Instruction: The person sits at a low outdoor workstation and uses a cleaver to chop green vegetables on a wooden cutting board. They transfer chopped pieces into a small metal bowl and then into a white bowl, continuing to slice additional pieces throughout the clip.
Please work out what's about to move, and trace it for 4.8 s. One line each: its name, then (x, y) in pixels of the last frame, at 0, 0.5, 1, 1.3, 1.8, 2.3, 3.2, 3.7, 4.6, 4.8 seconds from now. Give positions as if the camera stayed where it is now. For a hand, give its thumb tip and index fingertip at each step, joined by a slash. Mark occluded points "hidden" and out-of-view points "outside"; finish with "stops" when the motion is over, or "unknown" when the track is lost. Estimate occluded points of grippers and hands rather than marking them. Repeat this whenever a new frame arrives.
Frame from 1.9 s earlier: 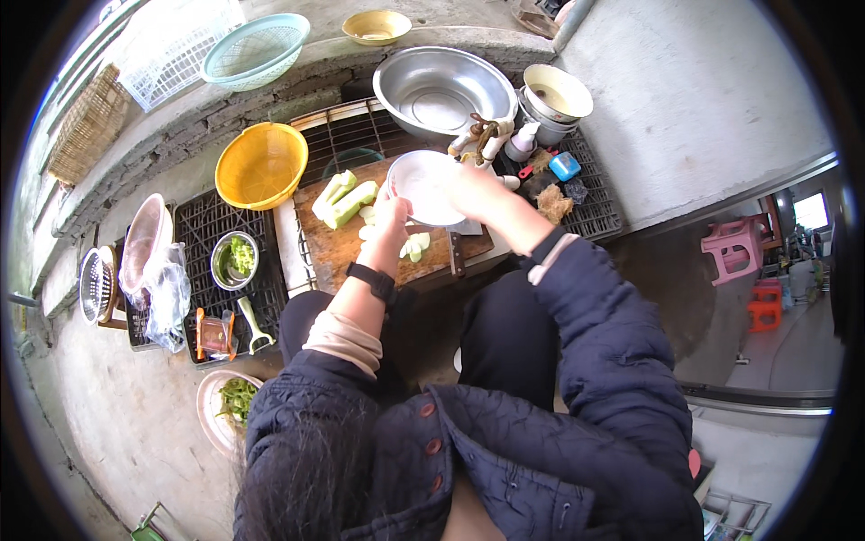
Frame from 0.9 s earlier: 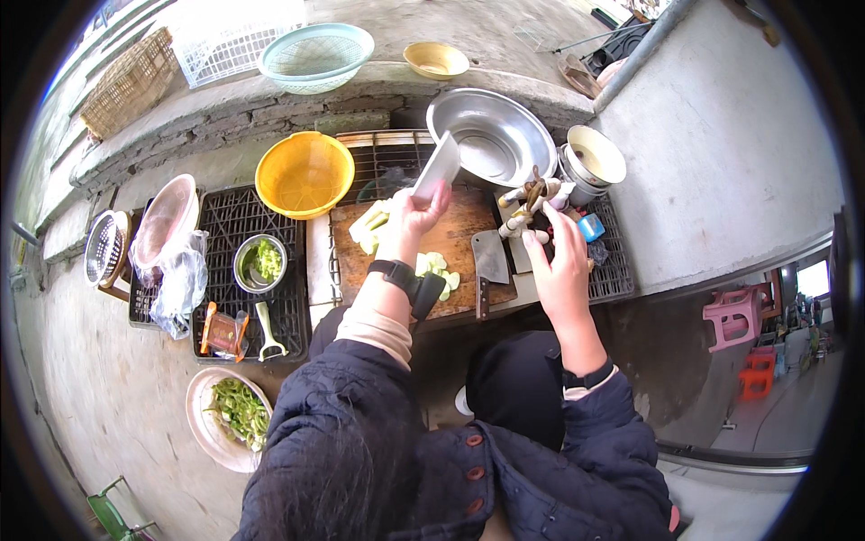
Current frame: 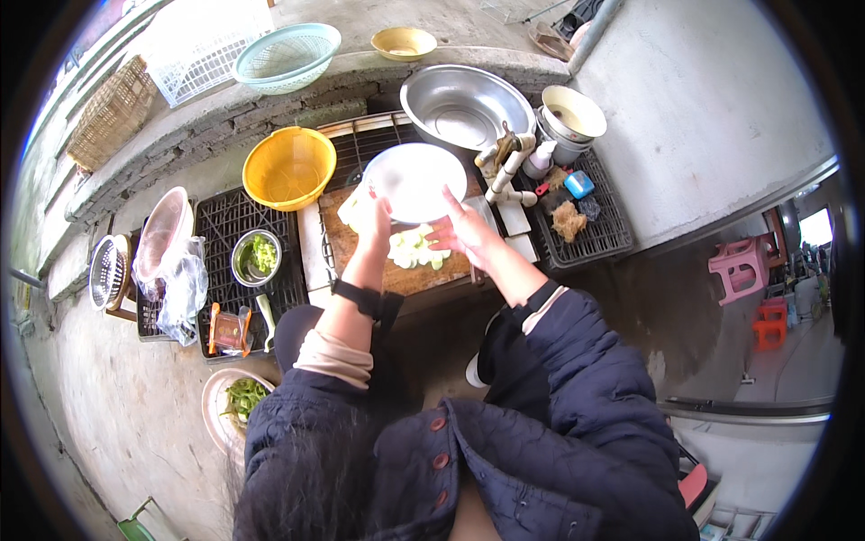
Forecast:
white bowl with red pattern: (415, 183) (398, 169) (407, 134) (429, 172) (436, 193) stops
cleaver with wooden handle: (481, 215) (481, 215) (481, 215) (481, 215) (481, 215) (483, 222) (462, 260) (438, 267) (466, 199) (471, 195)
large bunch of gourd slices: (418, 248) (418, 248) (418, 248) (418, 248) (418, 248) (418, 248) (433, 249) (429, 247) (436, 184) (431, 188)
left hand: (386, 202)/(387, 188) (374, 187)/(360, 154) (379, 160)/(398, 126) (411, 184)/(396, 170) (413, 200)/(411, 207) (409, 267)/(392, 220) (420, 270)/(425, 234) (422, 269)/(425, 242) (451, 203)/(455, 192) (441, 209)/(448, 204)
right hand: (441, 188)/(432, 207) (447, 211)/(436, 212) (467, 224)/(455, 223) (473, 229)/(464, 228) (466, 240)/(462, 241) (462, 267)/(480, 241) (470, 281)/(465, 286) (442, 281)/(437, 286) (474, 208)/(471, 218) (478, 206)/(475, 216)

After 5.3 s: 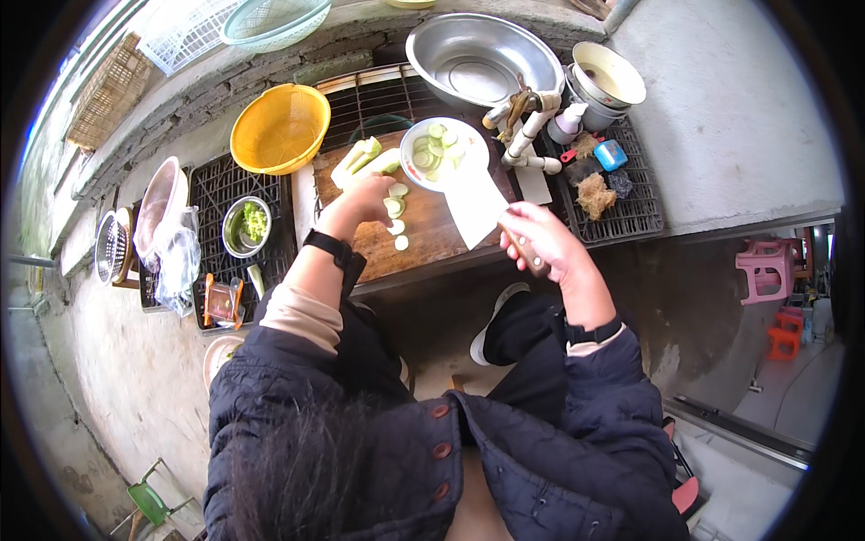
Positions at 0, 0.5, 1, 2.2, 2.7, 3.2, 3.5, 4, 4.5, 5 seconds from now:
white bowl with red pattern: (443, 153) (443, 153) (443, 153) (447, 156) (440, 137) (402, 122) (291, 104) (298, 137) (298, 133) (293, 132)
cleaver with wooden handle: (476, 207) (436, 246) (416, 237) (510, 176) (487, 189) (472, 182) (474, 183) stops
large bunch of gourd slices: (438, 150) (438, 150) (438, 150) (439, 153) (434, 134) (395, 120) (285, 107) (298, 138) stops
small bunch of gourd slices: (396, 211) (402, 221) (404, 230) (445, 156) hidden hidden hidden hidden hidden hidden
left hand: (385, 231)/(394, 183) (393, 243)/(402, 198) (404, 249)/(405, 214) (428, 178)/(423, 186) (423, 158)/(423, 159) (379, 147)/(385, 147) (286, 129)/(291, 134) (290, 156)/(294, 164) (285, 156)/(278, 159) (388, 172)/(386, 160)
right hand: (500, 215)/(496, 219) (439, 280)/(439, 277) (421, 266)/(421, 260) (527, 224)/(526, 197) (496, 235)/(492, 210) (458, 204)/(465, 189) (443, 210)/(443, 198) (445, 225)/(444, 213) (459, 223)/(461, 212) (492, 219)/(508, 204)

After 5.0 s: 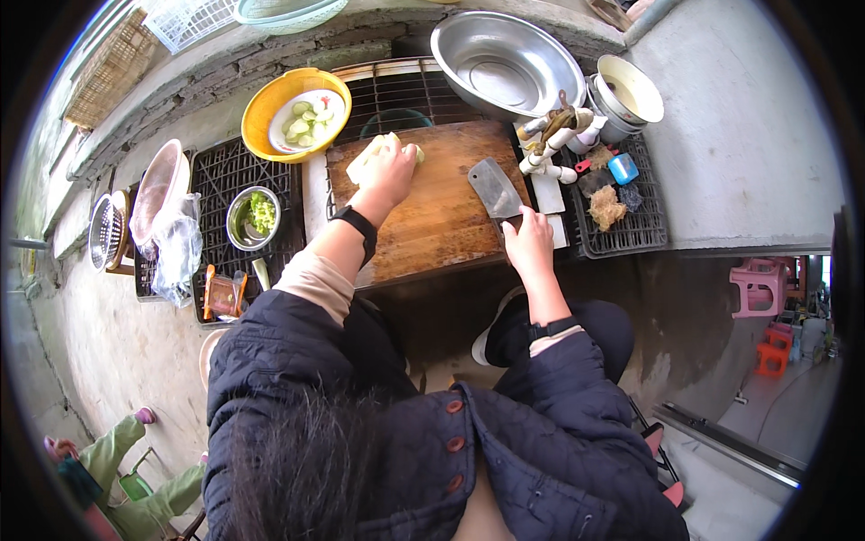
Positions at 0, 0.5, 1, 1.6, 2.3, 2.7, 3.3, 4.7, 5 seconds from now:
cleaver with wooden handle: (495, 189) (494, 189) (494, 189) (488, 182) (487, 171) (479, 174) (482, 179) (483, 177) (478, 185)
thick peeled green gourd piece: (393, 162) (406, 198) (419, 222) (419, 222) (434, 226) (434, 220) (425, 220) (441, 234) (433, 244)
tapered peeled green gourd piece: (365, 158) (365, 158) (371, 139) (403, 163) (386, 174) stops
left hand: (404, 169)/(402, 156) (419, 208)/(395, 192) (365, 157)/(362, 135) (419, 183)/(408, 180) (426, 222)/(441, 214) (426, 212)/(434, 207) (423, 214)/(397, 218) (443, 218)/(448, 216) (439, 234)/(415, 207)
right hand: (506, 225)/(523, 210) (490, 235)/(506, 220) (491, 242)/(507, 224) (486, 217)/(496, 212) (501, 204)/(502, 211) (495, 209)/(497, 214) (500, 214)/(502, 221) (503, 207)/(500, 205) (493, 224)/(497, 217)

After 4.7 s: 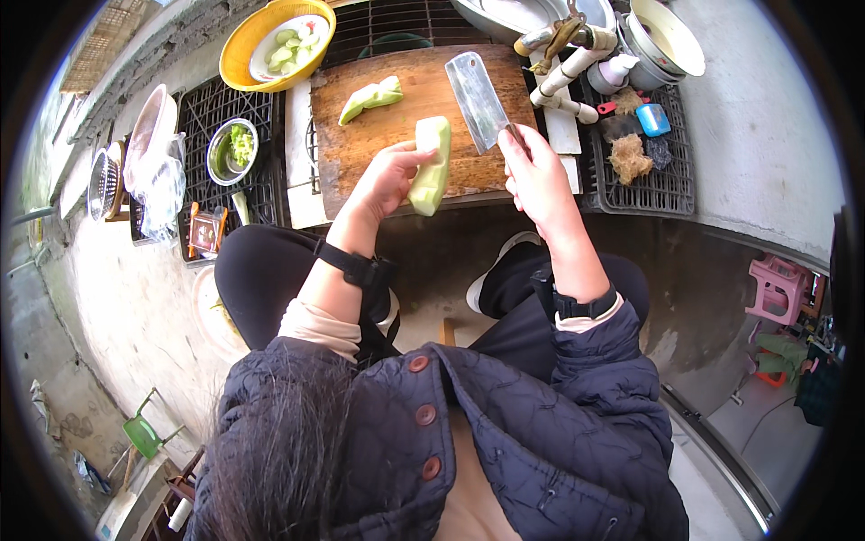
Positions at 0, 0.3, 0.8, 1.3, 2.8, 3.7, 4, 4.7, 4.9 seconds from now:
cleaver with wooden handle: (477, 100) (471, 110) (425, 152) (428, 156) (435, 147) (439, 142) (449, 141) (486, 143) (495, 157)
thick peeled green gourd piece: (430, 165) (423, 176) (426, 189) (422, 191) (425, 190) (423, 189) (409, 168) (404, 156) (404, 156)
left hand: (431, 147)/(440, 144) (430, 164)/(405, 134) (432, 169)/(409, 155) (424, 164)/(410, 171) (431, 163)/(413, 166) (428, 162)/(411, 166) (415, 150)/(393, 140) (477, 136)/(467, 125) (478, 137)/(475, 133)
right hand: (498, 136)/(498, 135) (486, 156)/(494, 149) (454, 191)/(461, 177) (455, 196)/(464, 187) (469, 186)/(472, 178) (467, 179)/(469, 171) (471, 185)/(475, 163) (488, 195)/(483, 162) (494, 201)/(491, 171)

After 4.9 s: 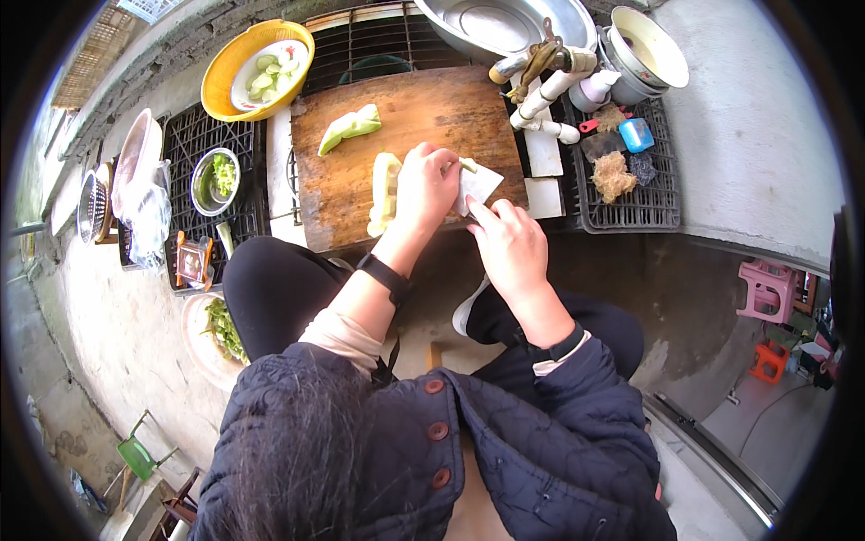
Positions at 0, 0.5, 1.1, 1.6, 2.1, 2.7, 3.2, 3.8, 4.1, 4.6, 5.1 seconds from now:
cleaver with wooden handle: (474, 185) (467, 190) (473, 196) (465, 150) (409, 179) (404, 182) (413, 184) (431, 170) (448, 162) (459, 154) (451, 158)
thick peeled green gourd piece: (383, 192) (383, 192) (383, 192) (394, 198) (408, 220) (409, 220) (409, 221) (410, 217) (395, 201) (384, 192) (366, 179)
pale green gourd slice: (431, 151) (432, 148) (453, 152) (427, 148) stops
small pale gourd slice: (469, 165) hidden hidden (448, 150) stops
pale green gourd slice: hidden hidden hidden hidden hidden hidden hidden (417, 171) (425, 160) (441, 140) (434, 151)
left hand: (458, 164)/(454, 160) (429, 149)/(432, 143) (450, 154)/(446, 151) (401, 185)/(377, 155) (411, 203)/(392, 189) (411, 204)/(394, 191) (412, 203)/(394, 189) (413, 201)/(395, 187) (401, 191)/(373, 172) (410, 161)/(411, 145) (424, 153)/(430, 147)
right hand: (474, 230)/(471, 200) (484, 234)/(484, 219) (487, 235)/(483, 218) (480, 198)/(485, 185) (444, 231)/(445, 209) (438, 230)/(439, 212) (436, 221)/(443, 210) (459, 205)/(458, 203) (483, 192)/(473, 202) (497, 191)/(482, 202) (487, 198)/(471, 217)

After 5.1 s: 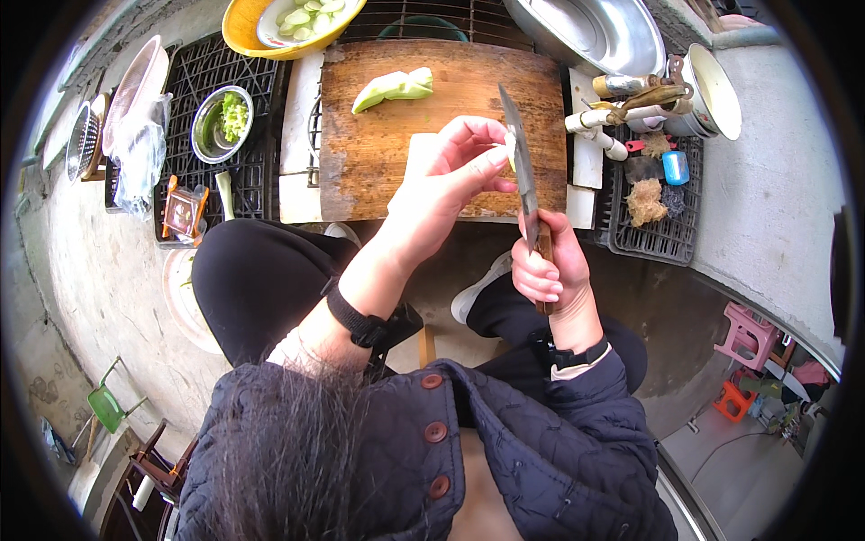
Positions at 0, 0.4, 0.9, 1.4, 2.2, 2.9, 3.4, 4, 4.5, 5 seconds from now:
cleaver with wooden handle: (519, 156) (515, 160) (534, 145) stops
thick peeled green gourd piece: (419, 156) (419, 156) (419, 156) (419, 156) (419, 156) (460, 186) (498, 227) (423, 186) (445, 178) (440, 157)
pale green gourd slice: (511, 147) (502, 150) (473, 138) (504, 178) (479, 156) (458, 112) stops
left hand: (501, 148)/(505, 140) (490, 144)/(502, 135) (471, 135)/(475, 121) (501, 167)/(506, 164) (484, 152)/(476, 143) (475, 176)/(470, 147) (497, 259)/(533, 189) (452, 151)/(441, 148) (458, 153)/(443, 137) (447, 174)/(433, 131)
right hand: (539, 205)/(526, 225) (540, 205)/(522, 231) (555, 188)/(543, 198) (531, 183)/(541, 165) (548, 174)/(552, 172) (543, 175)/(540, 164) (558, 187)/(571, 164) (545, 171)/(563, 150) (755, 156)/(765, 155) (536, 196)/(550, 179)

